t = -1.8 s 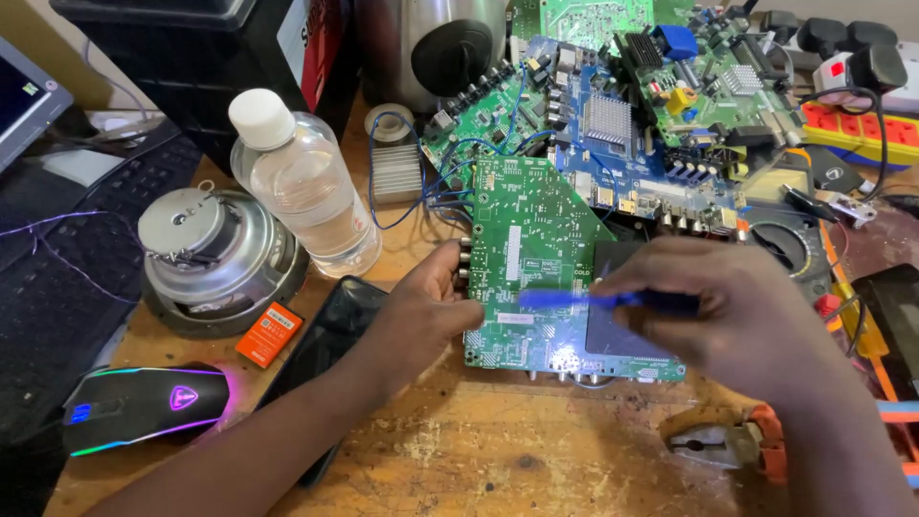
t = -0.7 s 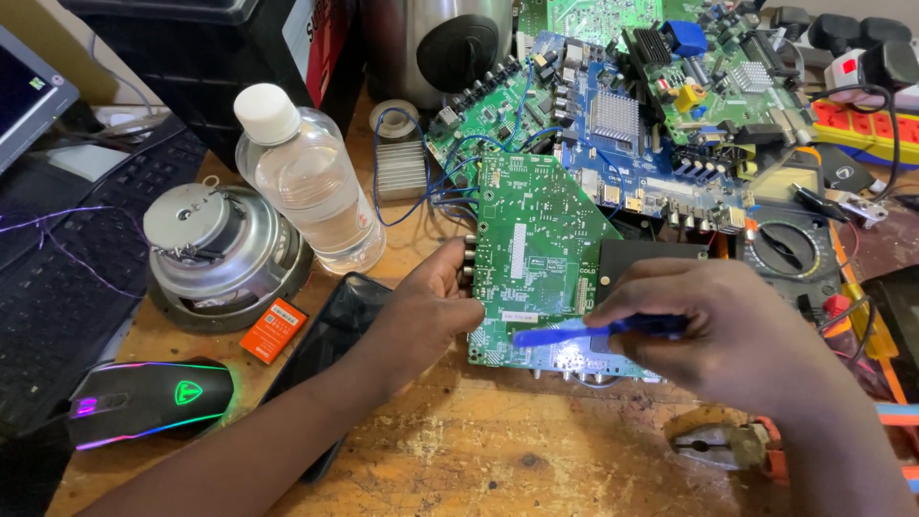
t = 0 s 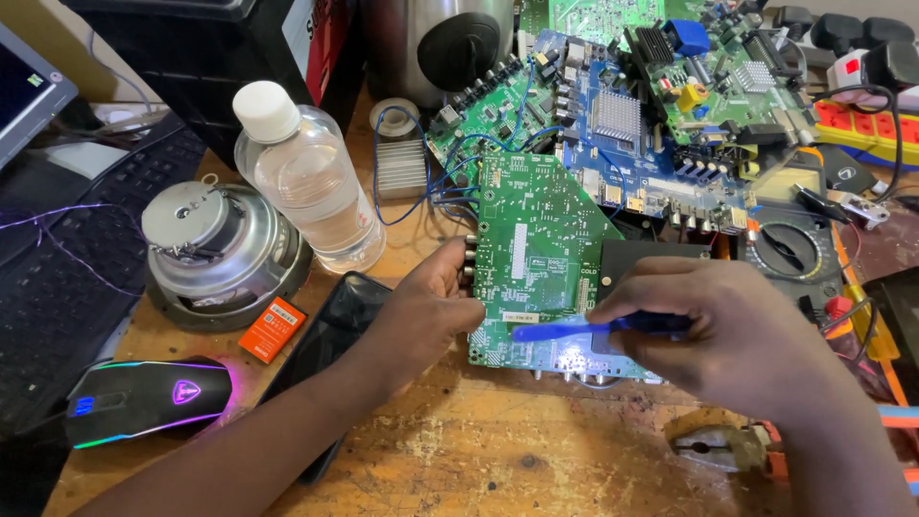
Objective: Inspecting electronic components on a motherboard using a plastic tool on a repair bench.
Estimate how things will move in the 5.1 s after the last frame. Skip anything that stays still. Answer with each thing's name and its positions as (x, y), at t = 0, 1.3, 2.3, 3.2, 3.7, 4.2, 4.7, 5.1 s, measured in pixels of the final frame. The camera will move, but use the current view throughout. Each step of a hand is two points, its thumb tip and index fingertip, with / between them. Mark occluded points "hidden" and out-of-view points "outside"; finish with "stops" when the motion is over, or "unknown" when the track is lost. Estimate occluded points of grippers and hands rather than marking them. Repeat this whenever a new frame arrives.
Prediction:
blue plastic toothbrush: (600, 326) (600, 326) (601, 332) (594, 337) (603, 326) (593, 336) (596, 315) (599, 300)
left hand: (479, 310)/(468, 232) (481, 307)/(475, 234) (479, 311)/(467, 234) (479, 311)/(467, 233) (479, 308)/(482, 239) (480, 311)/(474, 234) (483, 311)/(460, 235) (477, 312)/(494, 285)
right hand: (614, 341)/(588, 332) (608, 343)/(585, 333) (620, 347)/(587, 337) (610, 349)/(579, 342) (619, 340)/(593, 333) (614, 355)/(576, 342) (611, 335)/(584, 320) (614, 320)/(579, 293)

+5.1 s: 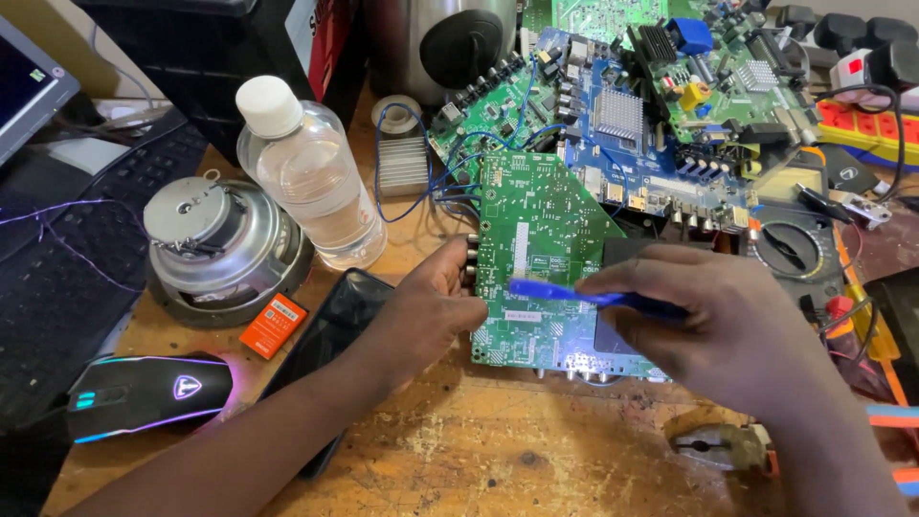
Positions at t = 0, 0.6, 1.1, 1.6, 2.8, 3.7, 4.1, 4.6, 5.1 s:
blue plastic toothbrush: (599, 299) (622, 239) (618, 246) (587, 274) (594, 261) (593, 263) (594, 257) (613, 240) (625, 234)
left hand: (477, 309)/(494, 283) (477, 311)/(492, 280) (483, 306)/(471, 232) (481, 306)/(502, 249) (483, 309)/(509, 257) (485, 312)/(471, 232) (483, 312)/(466, 236) (480, 313)/(482, 240) (482, 313)/(501, 251)
right hand: (614, 318)/(580, 291) (625, 268)/(616, 220) (623, 281)/(600, 222) (603, 300)/(564, 252) (608, 294)/(575, 240) (608, 287)/(577, 237) (603, 287)/(577, 232) (619, 277)/(602, 218) (628, 266)/(614, 213)

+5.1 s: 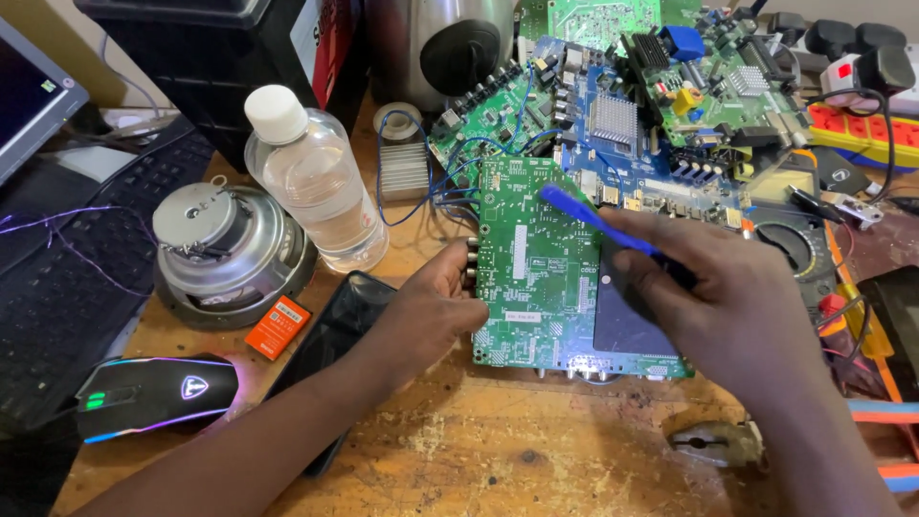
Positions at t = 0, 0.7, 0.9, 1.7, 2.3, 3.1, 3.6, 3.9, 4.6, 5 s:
blue plastic toothbrush: (617, 236) (617, 235) (589, 258) (593, 255) (612, 240) (603, 246) (591, 256) (587, 251) stops
left hand: (480, 314)/(499, 254) (480, 313)/(500, 276) (481, 314)/(488, 246) (482, 312)/(468, 238) (481, 311)/(488, 247) (487, 317)/(512, 269) (492, 312)/(470, 235) (489, 313)/(486, 240) (487, 314)/(504, 247) (486, 310)/(506, 257)
right hand: (621, 266)/(607, 216) (623, 270)/(609, 220) (601, 286)/(575, 238) (600, 288)/(581, 237) (617, 268)/(601, 225) (611, 273)/(593, 217) (605, 287)/(572, 230) (600, 284)/(567, 224) stops

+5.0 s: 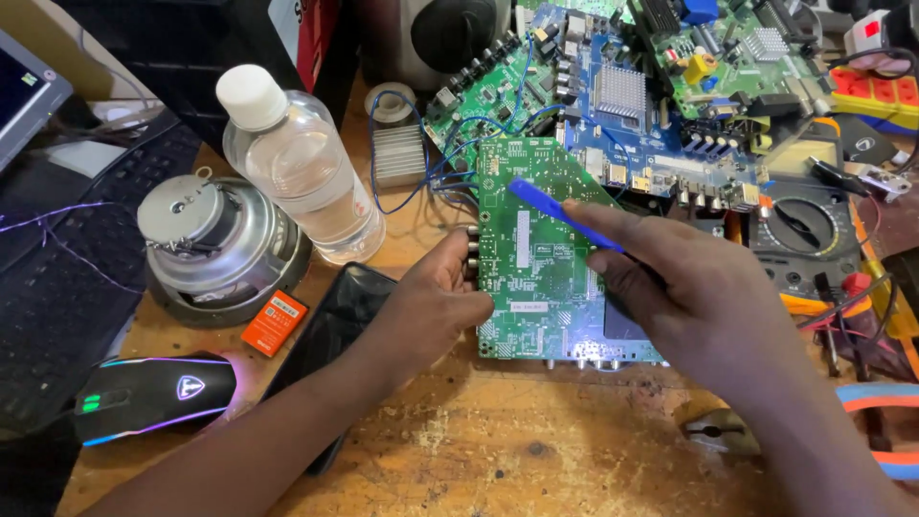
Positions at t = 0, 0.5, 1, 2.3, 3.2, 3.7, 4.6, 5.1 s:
blue plastic toothbrush: (587, 233) (620, 209) (625, 206) (587, 236) (605, 225) (620, 216) (602, 228) (605, 225)
left hand: (488, 299)/(509, 242) (482, 302)/(478, 284) (482, 301)/(481, 280) (483, 306)/(496, 278) (487, 302)/(491, 249) (483, 302)/(477, 281) (487, 302)/(476, 227) (483, 305)/(484, 282)
right hand: (604, 268)/(572, 204) (627, 248)/(608, 182) (630, 238)/(618, 177) (604, 271)/(575, 209) (614, 259)/(593, 199) (628, 250)/(611, 189) (610, 262)/(587, 200) (614, 261)/(592, 201)

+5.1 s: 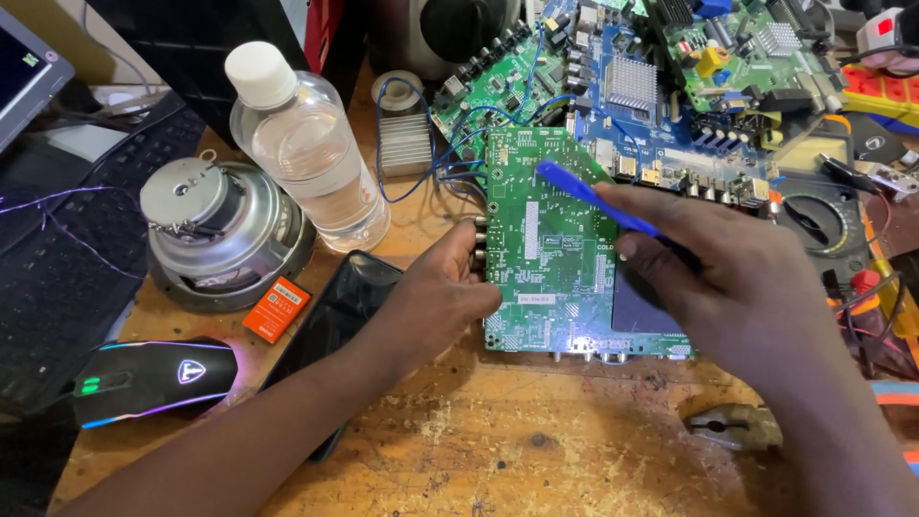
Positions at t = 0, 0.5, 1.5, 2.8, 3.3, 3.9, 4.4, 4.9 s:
left hand: (491, 295)/(493, 272) (494, 291)/(486, 271) (488, 296)/(492, 274) (491, 294)/(486, 276) (493, 296)/(494, 274) (492, 292)/(488, 270) (492, 293)/(506, 259) (494, 292)/(503, 242)
right hand: (627, 251)/(606, 190) (646, 240)/(626, 177) (628, 252)/(607, 192) (625, 254)/(604, 196) stops

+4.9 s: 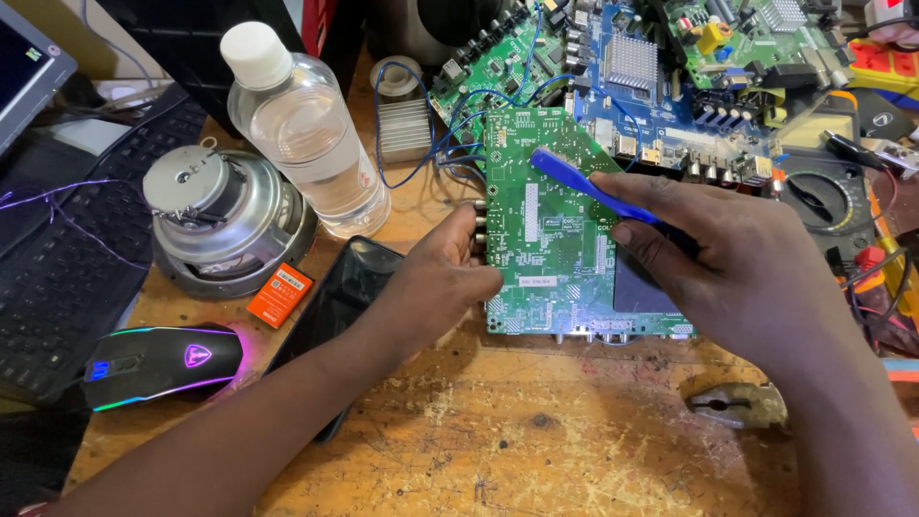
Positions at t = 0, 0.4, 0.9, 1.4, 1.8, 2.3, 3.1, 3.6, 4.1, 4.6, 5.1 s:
blue plastic toothbrush: (615, 203) (615, 203) (616, 203) (614, 205) (620, 197) (612, 206) (607, 213) (607, 217) (605, 222) (607, 218) (601, 225)
left hand: (494, 273)/(503, 225) (491, 276)/(508, 240) (490, 278)/(487, 259) (491, 277)/(496, 254) (490, 277)/(479, 258) (490, 276)/(487, 258) (493, 278)/(510, 248) (490, 278)/(480, 259) (493, 278)/(507, 246) (496, 278)/(501, 211) (497, 279)/(474, 200)
right hand: (625, 236)/(602, 178) (625, 239)/(602, 178) (629, 242)/(604, 176) (625, 237)/(608, 183) (635, 237)/(607, 166) (628, 245)/(596, 176) (614, 246)/(592, 182) (613, 244)/(588, 191) (612, 251)/(592, 195) (615, 247)/(594, 196) (609, 250)/(588, 200)

